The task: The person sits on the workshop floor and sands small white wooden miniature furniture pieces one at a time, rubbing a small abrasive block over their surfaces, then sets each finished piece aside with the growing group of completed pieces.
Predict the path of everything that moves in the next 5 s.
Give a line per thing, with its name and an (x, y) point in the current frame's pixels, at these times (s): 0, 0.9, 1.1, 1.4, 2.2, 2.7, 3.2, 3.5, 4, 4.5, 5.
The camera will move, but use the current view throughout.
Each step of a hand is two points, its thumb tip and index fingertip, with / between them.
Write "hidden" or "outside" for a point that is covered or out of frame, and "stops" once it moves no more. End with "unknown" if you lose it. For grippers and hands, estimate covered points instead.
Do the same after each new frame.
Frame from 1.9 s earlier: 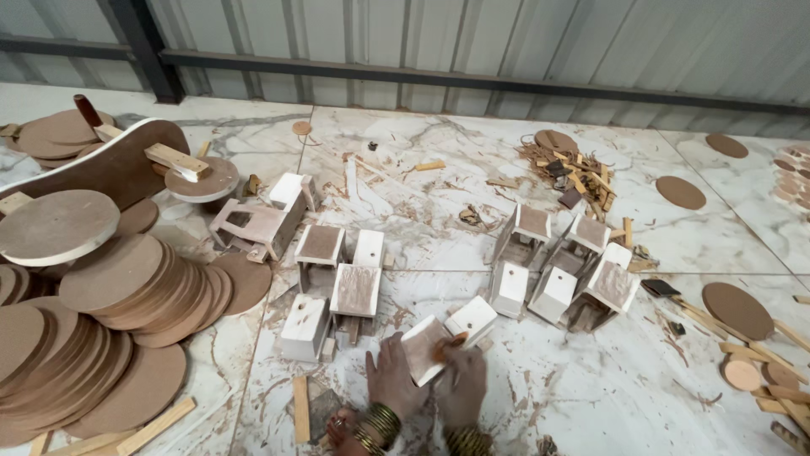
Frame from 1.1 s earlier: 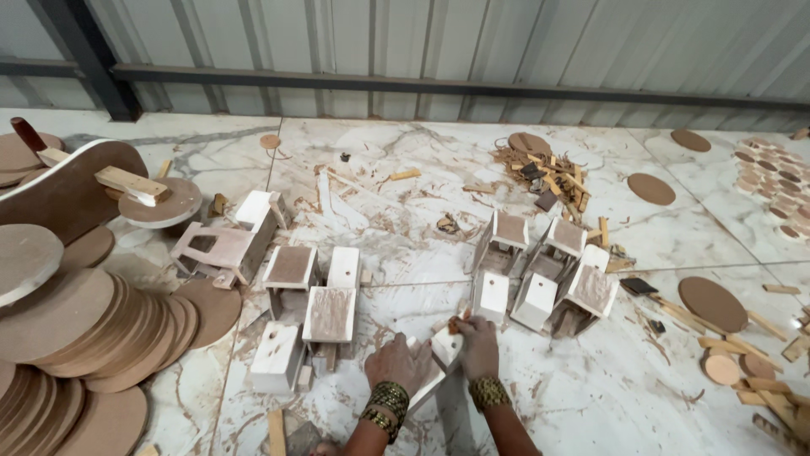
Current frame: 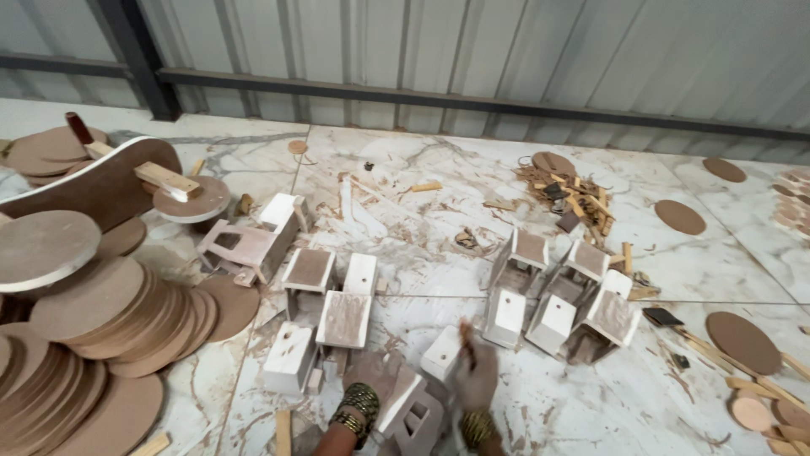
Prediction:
white wooden toy tractor body: (423, 386) (412, 378) (415, 380) (408, 372) (414, 382) (411, 380) (441, 403) (442, 392) (439, 391) (436, 404) (438, 383)
small brown sandpaper piece: (466, 334) (440, 366) (438, 387) (414, 404) (460, 330) (457, 374) (477, 368) (446, 376) (475, 352) (455, 386) (440, 400)
left hand: (398, 351)/(382, 359) (372, 343)/(355, 355) (373, 342)/(357, 357) (367, 342)/(354, 363) (366, 366)/(364, 374) (360, 364)/(360, 368) (440, 373)/(417, 383) (440, 360)/(421, 362) (431, 376)/(419, 372) (433, 338)/(406, 314) (439, 357)/(410, 309)
right hand: (465, 353)/(465, 337) (440, 381)/(437, 374) (446, 395)/(437, 390) (419, 404)/(420, 395) (467, 337)/(469, 329) (464, 383)/(460, 380) (480, 380)/(480, 371) (452, 391)/(448, 382) (478, 360)/(476, 359) (457, 381)/(460, 388) (433, 411)/(450, 383)

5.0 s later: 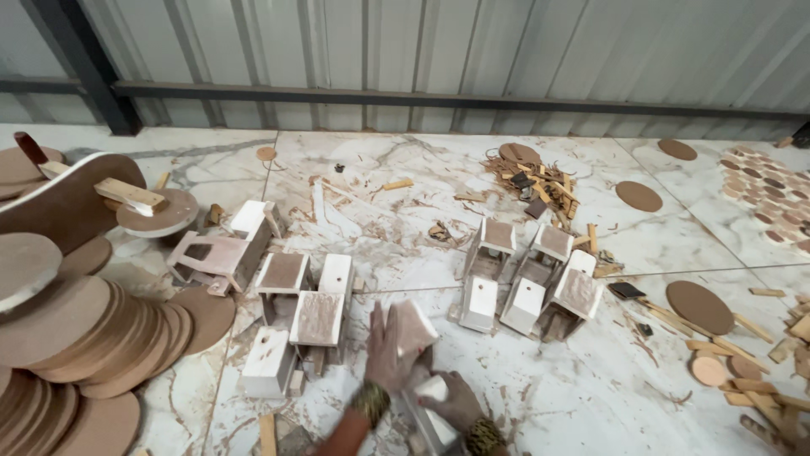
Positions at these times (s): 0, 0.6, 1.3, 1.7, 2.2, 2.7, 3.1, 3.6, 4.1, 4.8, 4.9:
white wooden toy tractor body: (421, 374) (402, 356) (406, 356) (403, 350) (402, 350) (403, 346) (403, 357) (403, 375) (406, 362) (421, 351) (424, 349)
small brown sandpaper piece: (425, 391) (407, 410) (415, 353) hidden hidden hidden (429, 379) (449, 332) (425, 359) (434, 352) (441, 352)
left hand: (420, 348)/(388, 304) (404, 387)/(376, 360) (407, 409)/(377, 360) (407, 402)/(371, 361) (404, 397)/(358, 351) (402, 393)/(373, 350) (394, 405)/(374, 368) (391, 394)/(375, 366) (398, 344)/(376, 328) (426, 401)/(396, 327) (434, 412)/(406, 327)
right hand: (418, 402)/(434, 374) (401, 401)/(399, 382) (375, 369)/(391, 341) (367, 363)/(385, 364) (385, 377)/(380, 360) (412, 353)/(397, 351) (447, 364)/(437, 360) (441, 331)/(444, 326) (427, 372)/(428, 362) (434, 355)/(433, 344) (439, 354)/(435, 343)

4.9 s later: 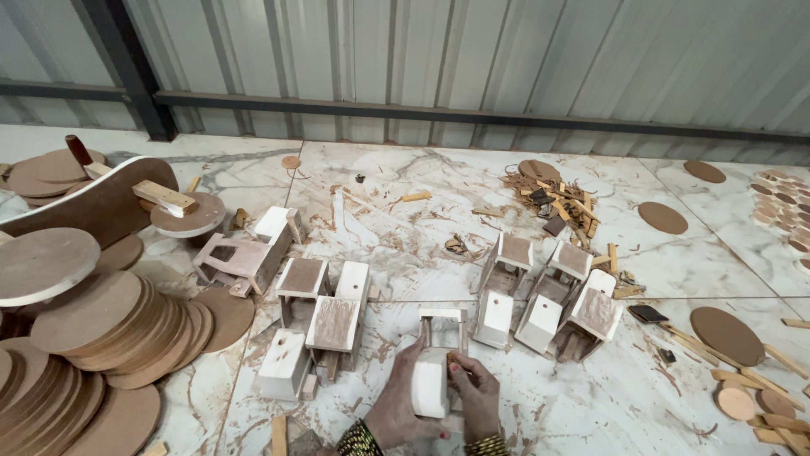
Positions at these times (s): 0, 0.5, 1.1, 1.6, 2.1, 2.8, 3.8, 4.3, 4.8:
white wooden toy tractor body: (437, 361) (433, 361) (424, 362) (424, 359) (412, 357) stops
small brown sandpaper piece: (453, 366) (443, 374) (430, 383) (452, 395) (440, 379) (442, 369) (463, 364) (452, 365) hidden
left hand: (444, 426)/(419, 338) (442, 423)/(421, 350) (424, 414)/(410, 340) (419, 404)/(405, 336) (413, 389)/(386, 336) (426, 382)/(388, 333) (429, 344)/(428, 334) (420, 331)/(418, 323) (413, 325)/(411, 314)
right hand: (451, 367)/(447, 356) (445, 359)/(441, 353) (444, 381)/(432, 377) (447, 394)/(441, 383) (440, 377)/(436, 368) (449, 380)/(445, 371) (463, 381)/(458, 374) (457, 368)/(452, 362) (453, 368)/(448, 360)

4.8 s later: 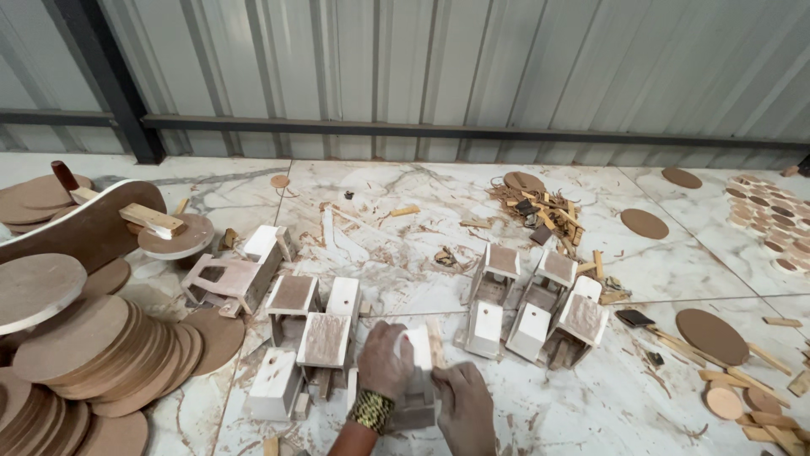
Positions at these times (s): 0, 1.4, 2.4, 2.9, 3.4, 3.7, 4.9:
white wooden toy tractor body: (405, 374) (390, 390) (398, 398) (398, 396) (395, 398) (396, 393) (406, 404)
small brown sandpaper piece: hidden hidden (430, 378) (429, 379) (434, 379) (431, 387) (452, 435)
left hand: (405, 339)/(402, 328) (406, 347)/(376, 323) (405, 367)/(380, 325) (402, 363)/(388, 324) (403, 363)/(395, 323) (405, 353)/(393, 316) (397, 359)/(361, 335)
right hand: (446, 380)/(441, 373) (421, 370)/(420, 367) (437, 381)/(433, 373) (433, 375)/(427, 370) (436, 378)/(431, 370) (434, 392)/(433, 383) (459, 434)/(452, 429)

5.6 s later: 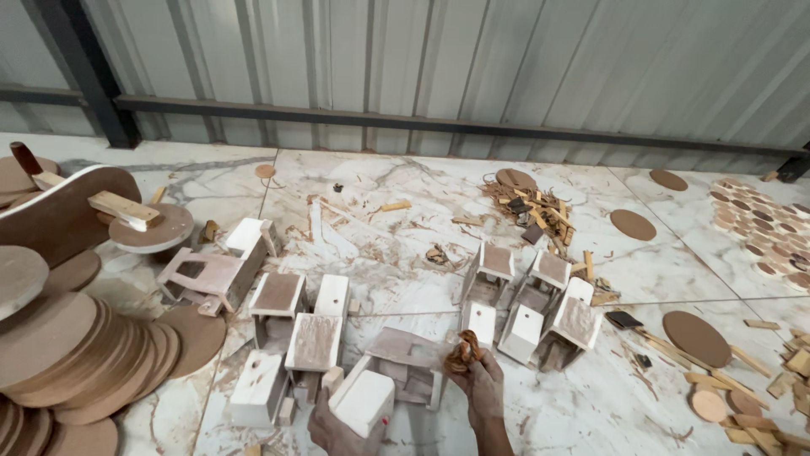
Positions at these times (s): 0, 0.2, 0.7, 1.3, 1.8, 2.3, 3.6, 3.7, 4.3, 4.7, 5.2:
white wooden toy tractor body: (386, 384) (394, 377) (397, 344) (377, 321) stops
white wooden toy tractor body: (485, 296) (485, 296) (485, 297) (462, 341) (418, 402) (422, 397) (436, 388) (437, 392) (421, 395) (425, 387) (434, 383)
small brown sandpaper piece: (463, 351) (478, 356) (482, 322) (451, 367) (451, 357) (450, 347) (467, 400) (478, 376) (436, 384) (451, 402) hidden
left hand: (380, 421)/(319, 390) (385, 405)/(331, 393) (374, 359)/(347, 381) (379, 358)/(362, 382) (427, 422)/(391, 386) (417, 436)/(402, 386) (419, 430)/(395, 385) (419, 432)/(399, 395) (402, 423)/(383, 383) (407, 424)/(386, 382) (415, 434)/(399, 391)
right hand: (471, 358)/(464, 354) (486, 366)/(479, 359) (470, 330)/(498, 314) (431, 393)/(474, 359) (411, 449)/(418, 427) (456, 338)/(453, 335) (476, 392)/(476, 386) (479, 378)/(485, 367) (448, 383)/(448, 377) (451, 397)/(453, 395) (418, 393)/(411, 391)

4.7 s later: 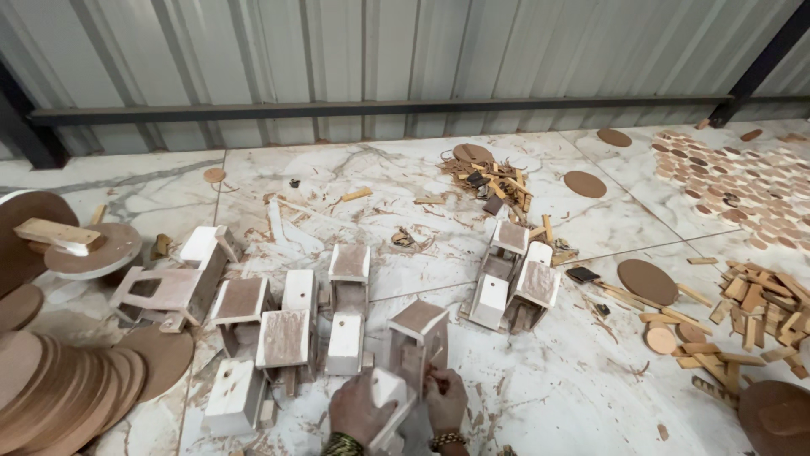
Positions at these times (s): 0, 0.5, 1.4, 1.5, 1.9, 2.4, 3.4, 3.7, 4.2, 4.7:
white wooden toy tractor body: (402, 367) (411, 361) (404, 357) (404, 356) (408, 354) (407, 349) (401, 354) (401, 354) (400, 345) (401, 342)
small brown sandpaper piece: (433, 376) hidden hidden hidden hidden hidden hidden hidden (399, 384) hidden
left hand: (393, 405)/(367, 368) (402, 413)/(381, 375) (410, 415)/(374, 372) (411, 416)/(373, 374) (413, 406)/(375, 368) (411, 397)/(373, 362) (411, 412)/(373, 373) (404, 400)/(373, 366) (414, 420)/(385, 365) (397, 392)/(384, 345)
right hand: (432, 372)/(434, 370) (399, 374)/(393, 372) (375, 382)/(378, 380) (376, 372)/(383, 364) (368, 365)/(393, 357) (374, 364)/(388, 353) (366, 360)/(374, 360) (391, 355)/(378, 362) (402, 376)/(397, 360) (386, 407)/(402, 373)

